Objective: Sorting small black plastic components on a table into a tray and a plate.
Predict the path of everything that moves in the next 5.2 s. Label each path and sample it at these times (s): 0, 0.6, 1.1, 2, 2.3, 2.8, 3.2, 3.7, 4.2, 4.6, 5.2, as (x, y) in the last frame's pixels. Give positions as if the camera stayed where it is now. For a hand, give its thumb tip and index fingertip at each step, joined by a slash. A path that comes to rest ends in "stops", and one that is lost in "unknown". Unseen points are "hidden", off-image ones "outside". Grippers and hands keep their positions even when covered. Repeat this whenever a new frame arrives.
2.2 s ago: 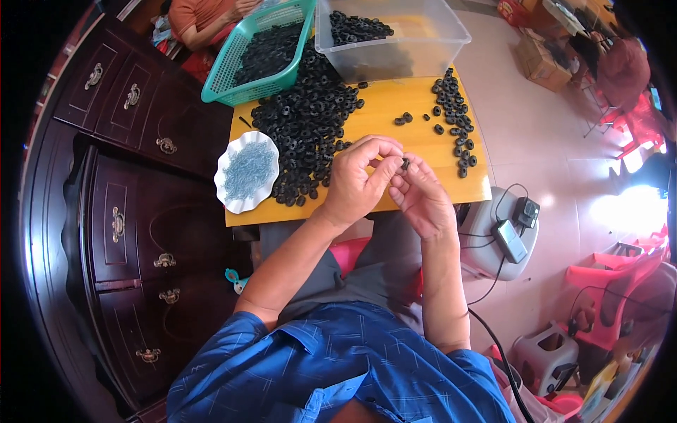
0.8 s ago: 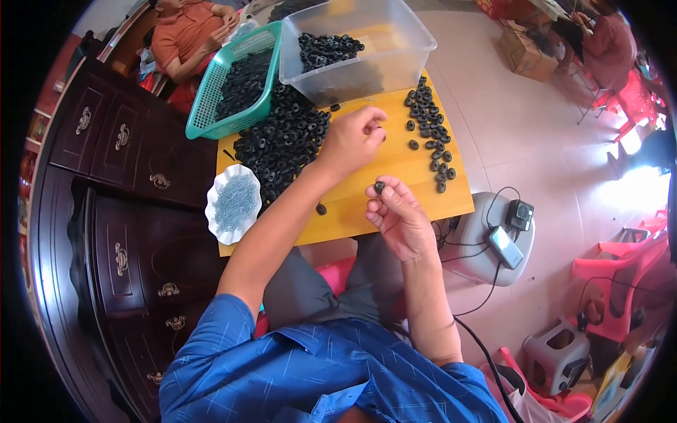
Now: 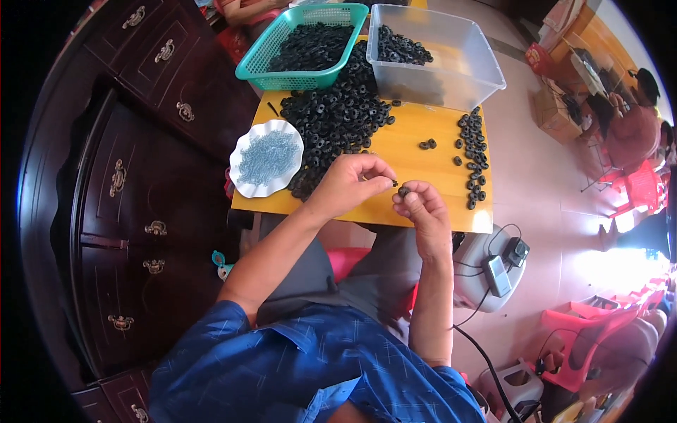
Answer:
black oval plastic ring: (404, 191) (404, 193) (393, 198) (398, 194) (382, 190) (358, 185) hidden hidden hidden hidden hidden
left hand: (386, 182)/(389, 178) (394, 189)/(395, 185) (386, 194)/(384, 194) (395, 197)/(401, 182) (394, 203)/(396, 195) (359, 196)/(361, 178) (306, 79)/(304, 56) (298, 210)/(305, 205) (325, 223)/(329, 219) (333, 227)/(336, 224) (340, 209)/(346, 202)
right hand: (410, 194)/(405, 187) (410, 195)/(405, 188) (397, 200)/(398, 196) (407, 193)/(400, 191) (402, 197)/(400, 197) (392, 198)/(388, 202) (389, 155)/(390, 150) (385, 154)/(380, 150) (400, 146)/(401, 144) (443, 122)/(444, 119) (444, 39)/(444, 40)

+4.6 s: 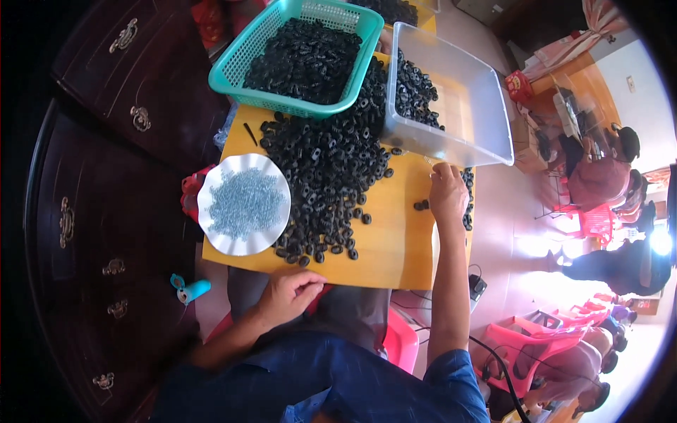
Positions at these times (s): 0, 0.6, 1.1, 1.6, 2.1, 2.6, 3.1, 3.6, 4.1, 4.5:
handful of black plastic rings: hidden hidden hidden (428, 134) (420, 126) (452, 106) (476, 136) (439, 215) (424, 219) (419, 227)
left hand: (319, 286)/(321, 282) (338, 284)/(343, 275) (425, 145)/(432, 127) (423, 134)/(430, 127) (425, 135)/(434, 126) (423, 138)/(432, 128) (422, 234)/(416, 180) (419, 231)/(416, 191) (414, 225)/(410, 191) (411, 224)/(410, 194)
right hand: (437, 174)/(437, 171) (460, 84)/(458, 83) (423, 93)/(424, 84) (403, 115)/(404, 135) (411, 137)/(404, 136) (434, 95)/(435, 93) (465, 114)/(466, 114) (432, 206)/(440, 204) (422, 216)/(430, 209) (420, 220)/(421, 214)

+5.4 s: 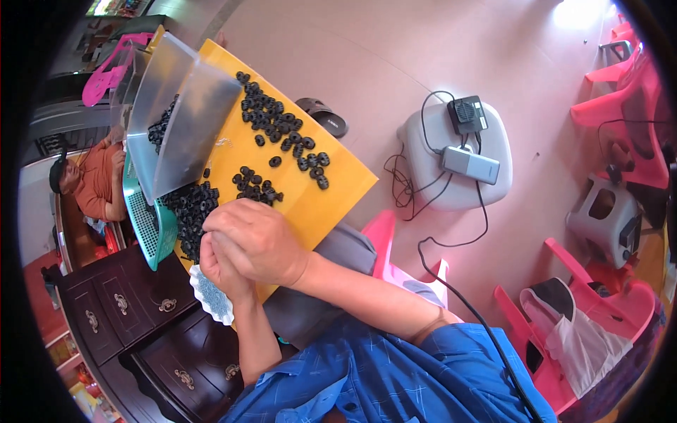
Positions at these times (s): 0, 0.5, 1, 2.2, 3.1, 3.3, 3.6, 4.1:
left hand: (212, 236)/(221, 225) (223, 234)/(226, 218) (267, 246)/(265, 233) (298, 259)/(300, 257) (307, 255)/(306, 249) (312, 264)/(309, 261) (312, 302)/(308, 301) (312, 318)/(309, 316)
right hand: (219, 234)/(213, 228) (229, 213)/(226, 210) (234, 213)/(227, 209) (318, 259)/(309, 255) (318, 254)/(306, 243) (321, 226)/(307, 216) (284, 208)/(265, 188) (283, 218)/(271, 176)

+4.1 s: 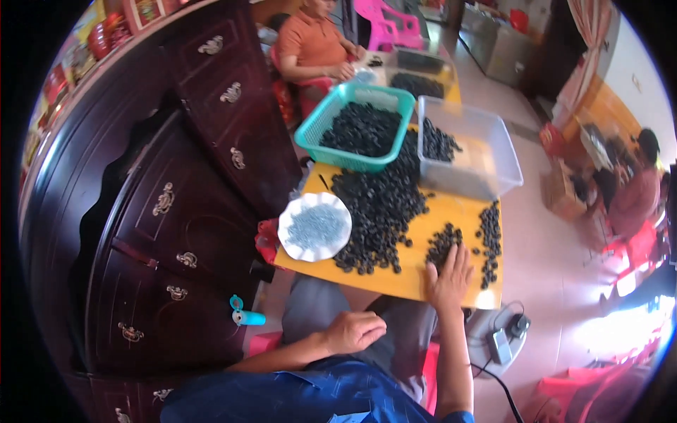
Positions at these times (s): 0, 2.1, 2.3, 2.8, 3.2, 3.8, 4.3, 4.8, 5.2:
left hand: (382, 331)/(381, 328) outside/(279, 386) outside/(284, 388) outside/(269, 399) (336, 390)/(349, 383) (335, 316)/(334, 303) (285, 254)/(295, 252) (293, 250)/(299, 249) (307, 246)/(310, 248)
right hand: (429, 266)/(456, 246) (372, 298)/(369, 293) (375, 301)/(373, 297) (431, 290)/(423, 285) (394, 298)/(391, 297) (386, 302)/(388, 295) (431, 279)/(432, 270) (436, 277)/(441, 267) (449, 271)/(447, 262)

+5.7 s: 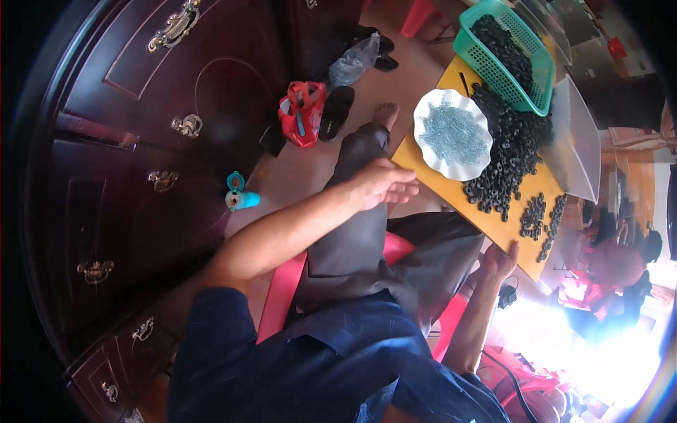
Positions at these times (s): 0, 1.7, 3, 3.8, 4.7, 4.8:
yellow folding table: (513, 174) (513, 174) (501, 162) (494, 157) (516, 172) (516, 172)
left hand: (410, 171)/(413, 172) (401, 152)/(400, 152) (392, 102)/(393, 106) (370, 88)/(373, 92) (515, 180)/(517, 170) (524, 188)/(524, 181)
right hand: (516, 241)/(515, 231) (518, 270)/(503, 264) (501, 235)/(497, 223) (501, 234)/(492, 220) (501, 248)/(490, 247) (503, 248)/(492, 247)

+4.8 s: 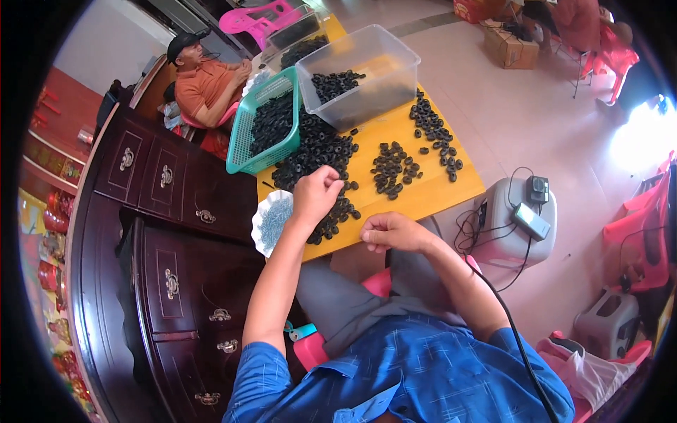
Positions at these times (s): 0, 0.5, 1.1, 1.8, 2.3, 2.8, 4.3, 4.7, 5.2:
left hand: (339, 183)/(335, 179) (361, 169)/(359, 164) (357, 142)/(356, 133) (365, 137)/(365, 134) (348, 193)/(346, 192) (348, 242)/(347, 242) (366, 199)/(365, 189) (367, 167)/(364, 163) (358, 180)/(358, 178)
right hand: (365, 235)/(364, 241) (373, 226)/(373, 226) (375, 228)/(376, 226) (376, 227)/(376, 226) (396, 202)/(398, 198) (405, 192)/(404, 186) (387, 202)/(379, 202) (389, 198)/(381, 196) (390, 198)/(381, 196)

